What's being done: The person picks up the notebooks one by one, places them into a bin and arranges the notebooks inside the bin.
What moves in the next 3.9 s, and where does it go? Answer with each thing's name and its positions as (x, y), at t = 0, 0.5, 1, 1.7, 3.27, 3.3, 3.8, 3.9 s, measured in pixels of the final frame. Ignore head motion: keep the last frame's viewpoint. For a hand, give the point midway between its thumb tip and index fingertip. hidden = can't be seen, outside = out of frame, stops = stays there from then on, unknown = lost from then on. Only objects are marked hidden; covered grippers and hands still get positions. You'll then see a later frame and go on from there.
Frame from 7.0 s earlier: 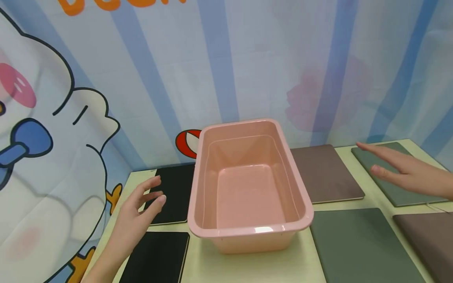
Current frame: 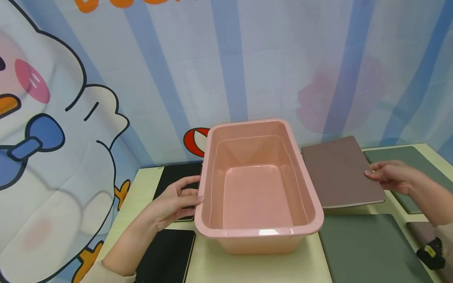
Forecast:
brown notebook: (342, 172) (345, 170) (347, 167) (352, 164) (355, 149) (355, 148) (351, 137) (350, 135)
right hand: (349, 171) (355, 167) (359, 163) (364, 159) (367, 141) (366, 141) (367, 131) (361, 127)

